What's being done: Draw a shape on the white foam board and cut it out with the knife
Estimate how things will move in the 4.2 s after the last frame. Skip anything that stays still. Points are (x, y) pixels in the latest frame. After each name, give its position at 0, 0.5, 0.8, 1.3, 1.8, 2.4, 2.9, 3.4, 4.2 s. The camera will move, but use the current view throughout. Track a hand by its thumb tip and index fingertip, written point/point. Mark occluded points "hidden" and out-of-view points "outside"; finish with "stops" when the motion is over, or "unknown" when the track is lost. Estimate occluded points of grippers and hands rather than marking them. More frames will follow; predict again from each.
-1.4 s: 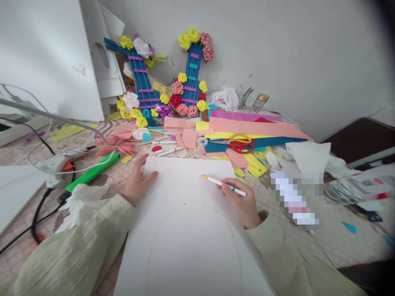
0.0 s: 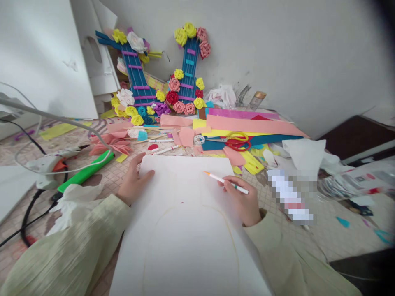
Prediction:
white marker with orange tip: (225, 183) (230, 180) (228, 181) (230, 179) (230, 176) (203, 162) (195, 157) (190, 160) (194, 155)
left hand: (154, 170)/(146, 155) (154, 170)/(146, 154) (154, 170)/(146, 154) (155, 170)/(147, 155) (155, 170)/(146, 155) (157, 171)/(150, 156) (161, 172)/(155, 158) stops
right hand: (225, 182)/(223, 182) (229, 178)/(227, 179) (227, 180)/(225, 181) (229, 177)/(227, 178) (230, 176)/(228, 175) (206, 161)/(203, 161) (199, 154)/(198, 154) (194, 157)/(193, 158) (198, 152)/(196, 152)

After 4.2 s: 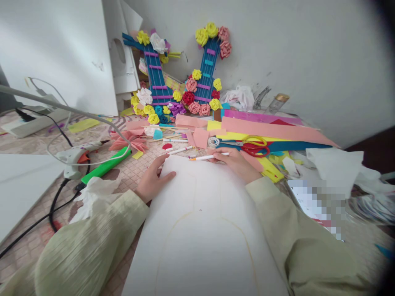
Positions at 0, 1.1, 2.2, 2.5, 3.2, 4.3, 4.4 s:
white marker with orange tip: (209, 157) (221, 184) (197, 183) (199, 183) (213, 186) (232, 187) (233, 187)
white foam board with drawn outline: (202, 219) (199, 225) stops
left hand: (175, 172)/(171, 156) (160, 173)/(160, 158) (168, 172)/(162, 154) (167, 172)/(162, 153) (169, 173)/(162, 154) stops
right hand: (214, 155)/(211, 154) (228, 194)/(220, 180) (206, 195)/(197, 181) (206, 193)/(198, 181) (220, 195)/(212, 184) (240, 196)/(231, 186) (240, 197)/(230, 185)

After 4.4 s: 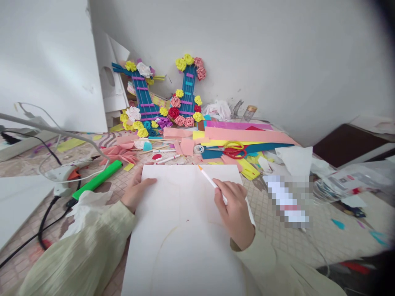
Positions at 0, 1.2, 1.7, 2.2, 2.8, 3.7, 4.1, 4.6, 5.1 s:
white marker with orange tip: (213, 184) (219, 184) (221, 184) (222, 183) (247, 162) (234, 168) (234, 169) (236, 169) (237, 170)
right hand: (219, 191)/(211, 183) (224, 190)/(217, 183) (227, 190)/(219, 182) (227, 190)/(220, 182) (246, 159)/(239, 159) (227, 165)/(227, 168) (226, 166)/(226, 168) (229, 166)/(229, 169) (232, 168)/(232, 170)

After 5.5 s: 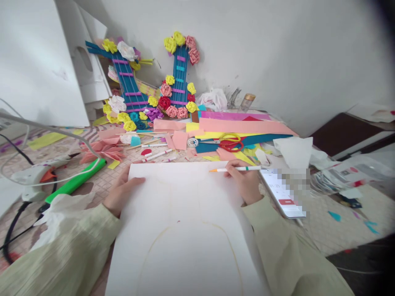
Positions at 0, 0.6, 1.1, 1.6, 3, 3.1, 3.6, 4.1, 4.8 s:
white marker with orange tip: (235, 169) (241, 181) (235, 189) (232, 191) (304, 207) (313, 208) (280, 175) (183, 173) (176, 178)
right hand: (228, 167)/(229, 171) (233, 176)/(233, 177) (227, 185)/(227, 183) (224, 189)/(223, 187) (294, 198)/(289, 193) (300, 199)/(293, 193) (286, 167)/(262, 166) (181, 176)/(180, 175) (177, 180)/(175, 178)

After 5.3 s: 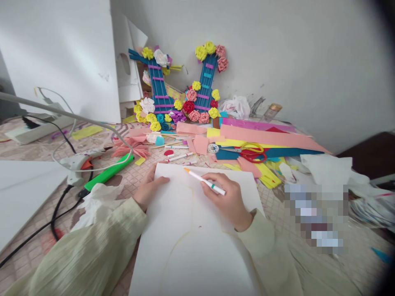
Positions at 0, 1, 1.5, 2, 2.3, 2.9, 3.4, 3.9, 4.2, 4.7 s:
white marker with orange tip: (204, 181) (210, 180) (229, 177) (276, 182) (261, 168) (239, 153) (236, 153) (236, 152) (237, 150) (258, 147)
right hand: (206, 184)/(203, 181) (210, 183)/(209, 180) (226, 178)/(227, 175) (265, 174)/(265, 175) (250, 165)/(252, 170) (229, 153)/(237, 160) (226, 154)/(234, 160) (226, 152)/(233, 159) (227, 150)/(234, 158) (252, 142)/(248, 151)

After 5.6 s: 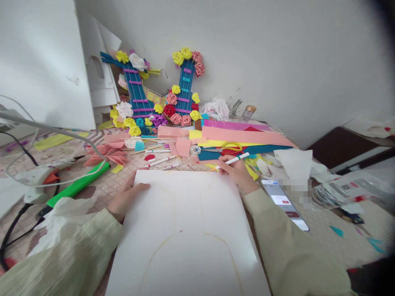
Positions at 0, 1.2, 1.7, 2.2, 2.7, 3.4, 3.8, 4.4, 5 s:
white marker with orange tip: (232, 161) (231, 165) (256, 176) (240, 194) (232, 197) (242, 202) (231, 204) stops
white foam board with drawn outline: (185, 234) (185, 234) (185, 235) (176, 267) stops
left hand: (153, 185)/(149, 169) (152, 185)/(148, 169) (152, 185)/(148, 170) (150, 184)/(137, 161) (67, 239)/(73, 207) (130, 188)/(134, 171) (149, 177)/(153, 181) (152, 178)/(158, 176) (146, 176)/(152, 177)
right hand: (218, 163)/(219, 165) (219, 167)/(223, 170) (239, 171)/(238, 171) (233, 187)/(227, 185) (224, 194)/(217, 187) (233, 195)/(226, 189) (222, 199)/(215, 193) stops

